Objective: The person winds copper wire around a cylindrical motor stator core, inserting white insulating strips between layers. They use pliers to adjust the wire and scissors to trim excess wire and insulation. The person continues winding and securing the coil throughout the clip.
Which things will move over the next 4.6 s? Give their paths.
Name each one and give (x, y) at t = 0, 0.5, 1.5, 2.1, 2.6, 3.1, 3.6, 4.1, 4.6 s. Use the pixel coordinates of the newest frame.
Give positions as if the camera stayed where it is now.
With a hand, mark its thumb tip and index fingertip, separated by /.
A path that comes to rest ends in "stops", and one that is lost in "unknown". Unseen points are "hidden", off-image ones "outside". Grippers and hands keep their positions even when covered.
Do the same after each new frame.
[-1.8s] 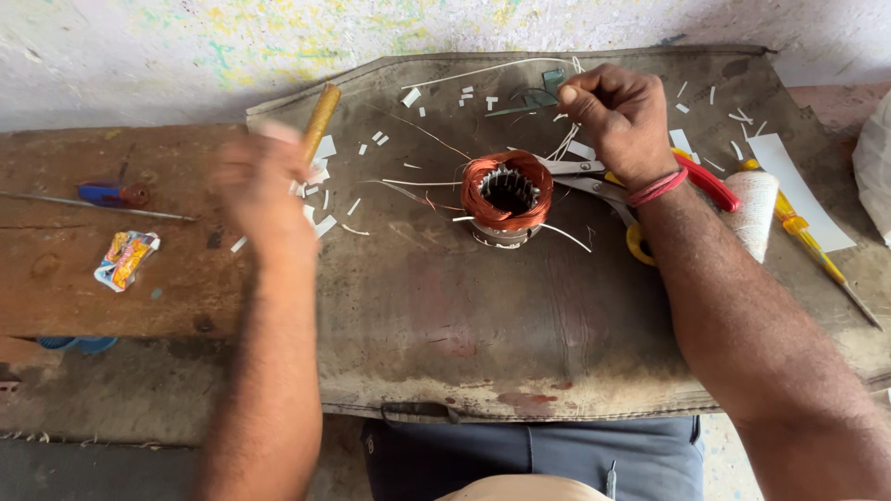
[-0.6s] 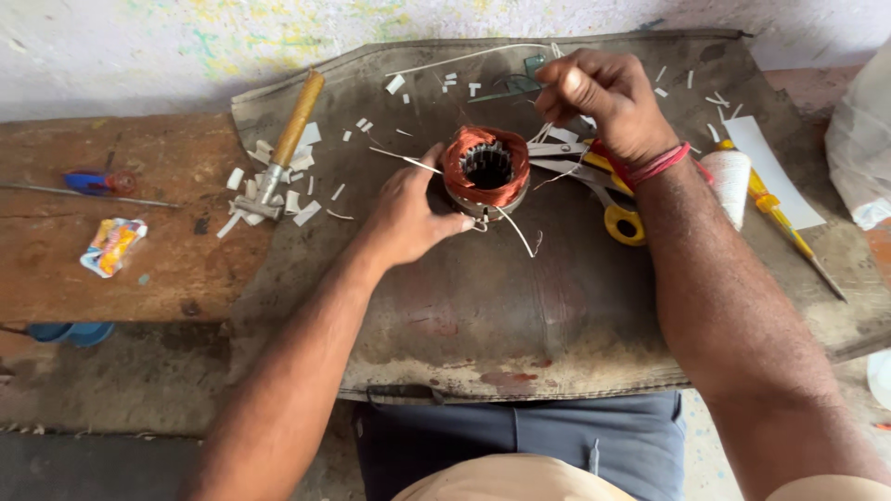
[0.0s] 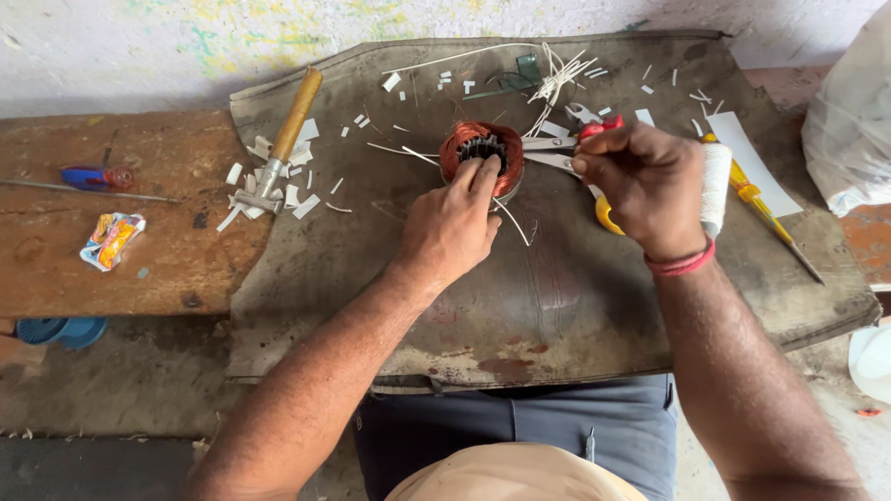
large yellow-handled scissors: (596, 192) (596, 192) (596, 192) (596, 192) (594, 189) (622, 208) (699, 239) (523, 205) (438, 165)
white thread spool: (714, 186) (714, 186) (714, 186) (714, 186) (714, 186) (745, 179) (727, 195) stops
long white insulation sleeving: (560, 79) (560, 79) (560, 79) (560, 79) (560, 79) (541, 83) (543, 79) (523, 70) (516, 65)
left hand: (496, 223)/(490, 159) (497, 215)/(492, 172) (377, 169)/(385, 147) (384, 180)/(379, 153) (382, 166)/(386, 151) (351, 128)/(347, 135) (342, 100)/(336, 109) outside (349, 39)/(340, 37)
right hand: (578, 161)/(588, 154) (705, 143)/(717, 148) (620, 187)/(632, 172) (611, 134)/(645, 98) (621, 217)/(610, 189) (635, 239)/(641, 191) (735, 286)/(707, 209) (558, 274)/(502, 180) (468, 195)/(430, 165)

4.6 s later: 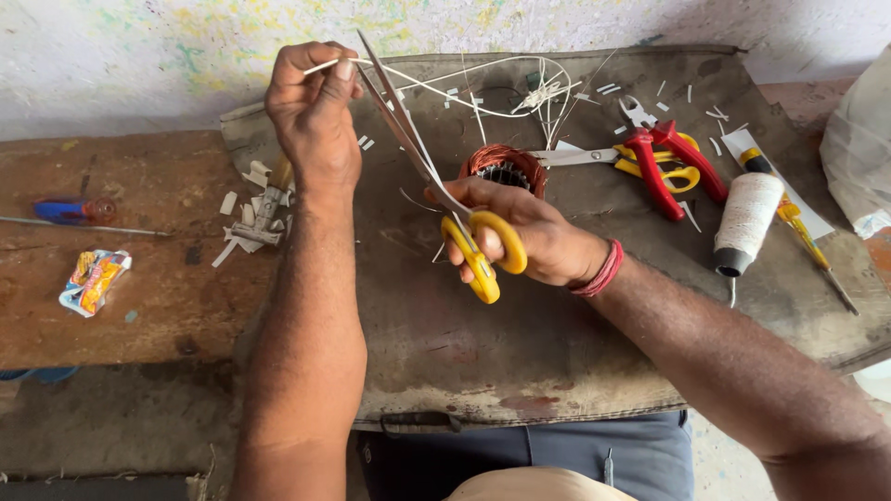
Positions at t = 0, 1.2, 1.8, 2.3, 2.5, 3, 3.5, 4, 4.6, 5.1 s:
large yellow-handled scissors: (455, 212) (443, 274) (446, 270) (451, 266) (451, 262) (464, 257) (467, 260) (465, 259) stops
long white insulation sleeving: (540, 96) (545, 104) (543, 99) (545, 97) (545, 97) (525, 97) stops
short white sleeve piece: hidden hidden hidden hidden hidden (261, 74) (288, 146) hidden hidden hidden
left hand: (344, 60)/(333, 57) (367, 141)/(359, 128) (372, 146)/(367, 132) (370, 141)/(369, 132) (370, 137)/(368, 130) (312, 73)/(307, 67) (342, 151)/(340, 148) (397, 133)/(383, 114) (389, 130)/(389, 119) (389, 131)/(388, 122)
right hand: (486, 239)/(437, 196) (455, 325)/(435, 245) (464, 312)/(439, 249) (474, 309)/(440, 253) (473, 307)/(442, 253) (525, 284)/(443, 244) (499, 298)/(455, 241) (490, 301)/(451, 243) (479, 297)/(451, 245) (480, 294)/(450, 246)

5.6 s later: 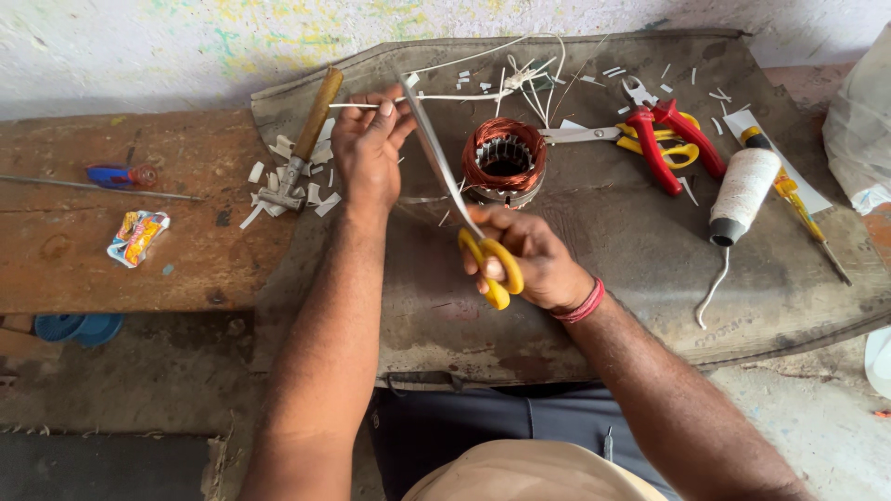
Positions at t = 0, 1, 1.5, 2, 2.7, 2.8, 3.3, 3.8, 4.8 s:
large yellow-handled scissors: (468, 223) (620, 172) stops
short white sleeve piece: (356, 106) (529, 228) (551, 223) (557, 223) (560, 224) (559, 223) (566, 224) (571, 220) (580, 217)
left hand: (387, 107)/(384, 101) (503, 254)/(499, 244) (404, 196)/(399, 176) (452, 193)/(446, 180) (440, 204)/(436, 206) (443, 178)/(454, 145) (474, 195)/(532, 140) (482, 209)/(487, 153) (537, 141)/(522, 140)
right hand: (484, 262)/(462, 214) (522, 256)/(509, 227) (532, 227)/(529, 231) (536, 228)/(531, 232) (544, 225)/(530, 231) (545, 220)/(529, 228) (552, 222)/(534, 229) (560, 217)/(541, 225) (570, 212)/(548, 220)

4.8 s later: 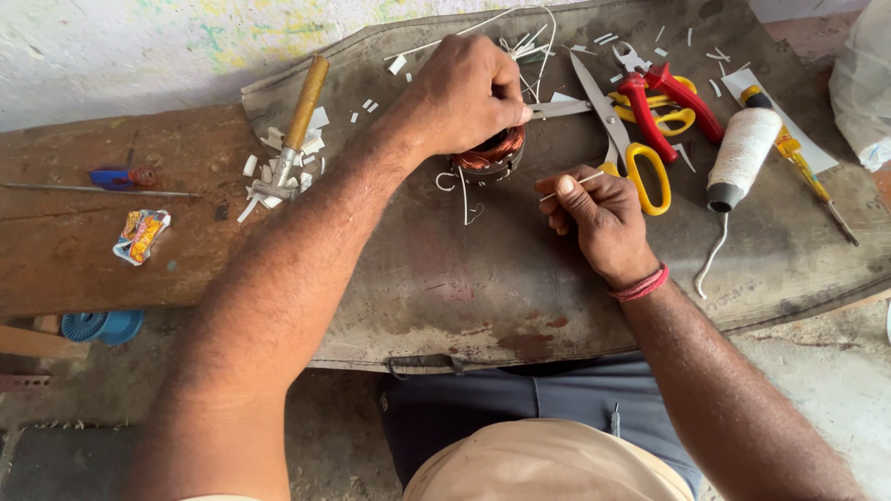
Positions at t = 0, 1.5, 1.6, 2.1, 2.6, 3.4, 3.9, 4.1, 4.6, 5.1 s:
short white sleeve piece: (572, 185) (572, 186) (573, 186) (571, 182) (566, 198) (571, 155) (577, 149) (579, 148) (573, 153) (568, 157)
left hand: (523, 111)/(509, 111) (503, 146)/(479, 147) (478, 132)/(462, 136) (495, 178)/(493, 160) (514, 195)/(507, 174) (515, 195)/(500, 178) (516, 197)/(500, 188) stops
right hand: (561, 180)/(542, 191) (562, 182)/(543, 190) (564, 182)/(544, 191) (560, 183)/(546, 177) (549, 199)/(556, 190) (563, 160)/(562, 157) (565, 154)/(568, 143) (568, 151)/(573, 141) (562, 156)/(567, 145) (556, 160)/(563, 153)

